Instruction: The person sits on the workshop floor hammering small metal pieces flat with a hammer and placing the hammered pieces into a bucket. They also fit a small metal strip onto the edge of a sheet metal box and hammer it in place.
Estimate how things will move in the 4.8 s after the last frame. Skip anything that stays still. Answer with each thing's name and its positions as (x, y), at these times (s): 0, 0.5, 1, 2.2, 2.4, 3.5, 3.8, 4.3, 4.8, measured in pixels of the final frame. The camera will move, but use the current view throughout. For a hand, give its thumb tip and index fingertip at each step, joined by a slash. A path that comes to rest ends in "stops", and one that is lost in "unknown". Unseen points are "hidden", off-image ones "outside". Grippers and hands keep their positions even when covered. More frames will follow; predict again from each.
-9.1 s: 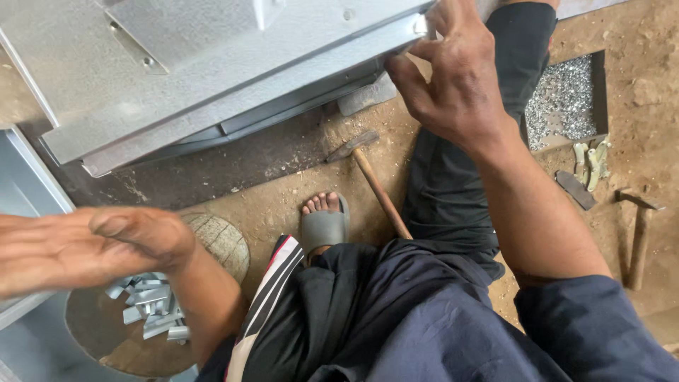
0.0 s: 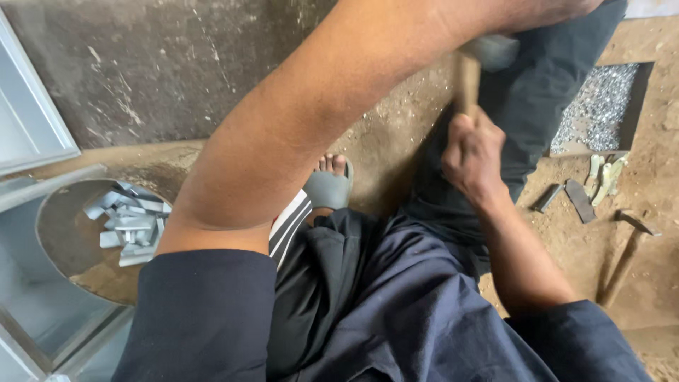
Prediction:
wooden-handled hammer: (467, 93) (465, 94) (437, 139) (413, 137) (412, 136) (418, 132) (420, 136) (420, 138) (418, 200)
open sheet metal box: hidden hidden hidden outside outside outside outside outside (144, 69)
right hand: (464, 107)/(462, 129) (456, 114)/(456, 128) (418, 158)/(422, 178) (387, 145)/(392, 163) (386, 145)/(391, 160) (396, 135)/(398, 144) (401, 135)/(402, 139) (406, 137)/(410, 131) (440, 134)/(453, 113)

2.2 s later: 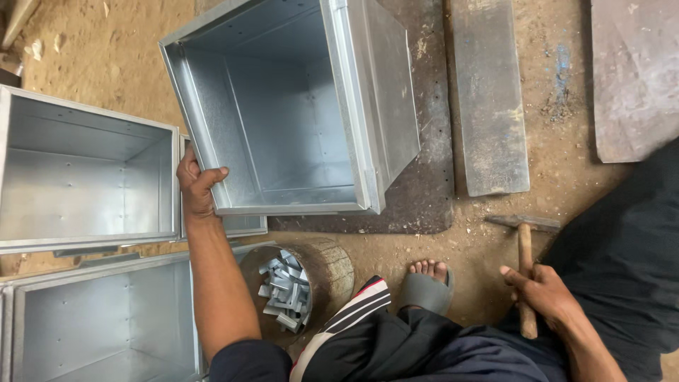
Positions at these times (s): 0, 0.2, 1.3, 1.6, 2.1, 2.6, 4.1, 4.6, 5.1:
wooden-handled hammer: (525, 263) (525, 262) (530, 258) (530, 262) (529, 264) (497, 269) stops
open sheet metal box: (297, 106) (295, 105) (301, 85) (297, 106) (295, 131) (314, 198) (310, 188) stops
L-shaped metal corner strip: hidden hidden hidden hidden hidden hidden (458, 242) (471, 235) (449, 239)
left hand: (220, 172)/(214, 138) (220, 172)/(214, 138) (291, 152)/(270, 106) (303, 150)/(269, 137) (325, 151)/(287, 148) (246, 234)/(243, 238) (431, 245)/(438, 243) (427, 237)/(436, 227) (431, 222)/(437, 239)
right hand: (504, 270)/(513, 290) (504, 269)/(512, 286) (517, 260)/(521, 271) (521, 262)/(524, 266) (526, 264)/(533, 259) (555, 265)/(571, 245) (482, 235)/(463, 234) (476, 238)/(474, 238) (454, 257)/(459, 240)

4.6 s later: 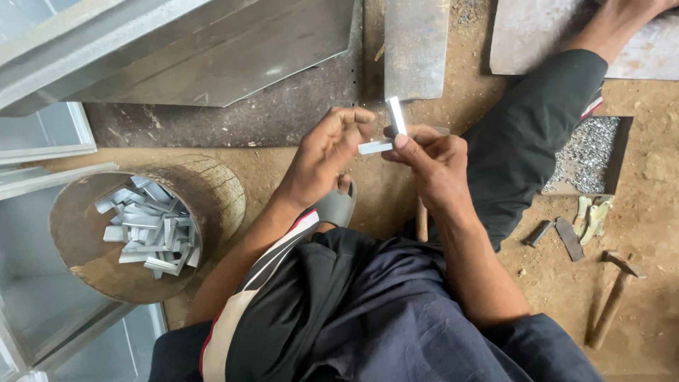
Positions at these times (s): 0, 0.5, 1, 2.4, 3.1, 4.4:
wooden-handled hammer: (422, 212) (422, 212) (422, 212) (422, 212) (481, 90) (386, 20)
open sheet metal box: (191, 45) (191, 45) (191, 45) outside outside outside
L-shaped metal corner strip: (392, 136) (367, 141) (366, 151) outside outside outside
left hand: (360, 137)/(366, 125) (349, 122)/(354, 142) (366, 119)/(353, 148) outside outside outside
right hand: (400, 139)/(391, 139) (371, 162)/(375, 143) (388, 143)/(370, 146) outside (455, 106)/(448, 122) (387, 34)/(361, 72)

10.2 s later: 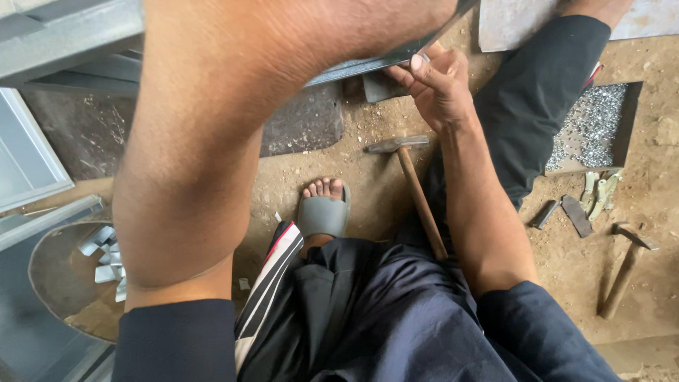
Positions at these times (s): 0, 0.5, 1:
open sheet metal box: (117, 37) (119, 46) (141, 64)
right hand: (413, 60)/(401, 39) (413, 61)/(411, 55) (414, 66)/(428, 52)

